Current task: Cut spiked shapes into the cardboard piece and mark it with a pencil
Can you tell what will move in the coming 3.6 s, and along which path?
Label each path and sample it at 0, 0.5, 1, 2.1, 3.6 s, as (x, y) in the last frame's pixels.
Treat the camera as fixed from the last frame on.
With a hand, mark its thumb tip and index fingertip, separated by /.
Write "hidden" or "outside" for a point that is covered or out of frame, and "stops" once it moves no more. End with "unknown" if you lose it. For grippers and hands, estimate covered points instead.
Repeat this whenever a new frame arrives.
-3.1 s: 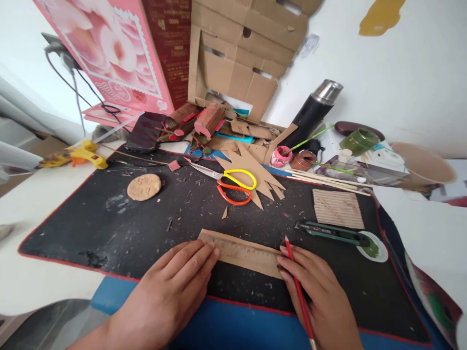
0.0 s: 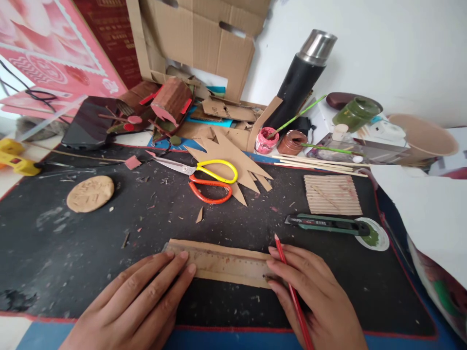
red pencil: (293, 291) (293, 291) (291, 284) (295, 297) (251, 264)
clear plastic ruler: (218, 263) (218, 264) (222, 264) (221, 265) (204, 260)
left hand: (165, 301)/(194, 274) (164, 299)/(194, 274) (169, 303)/(196, 273) (175, 302)/(200, 269) (184, 309)/(197, 270)
right hand: (275, 277)/(265, 266) (275, 276)/(265, 266) (276, 278)/(265, 265) (274, 276)/(265, 264) (219, 240)/(206, 286)

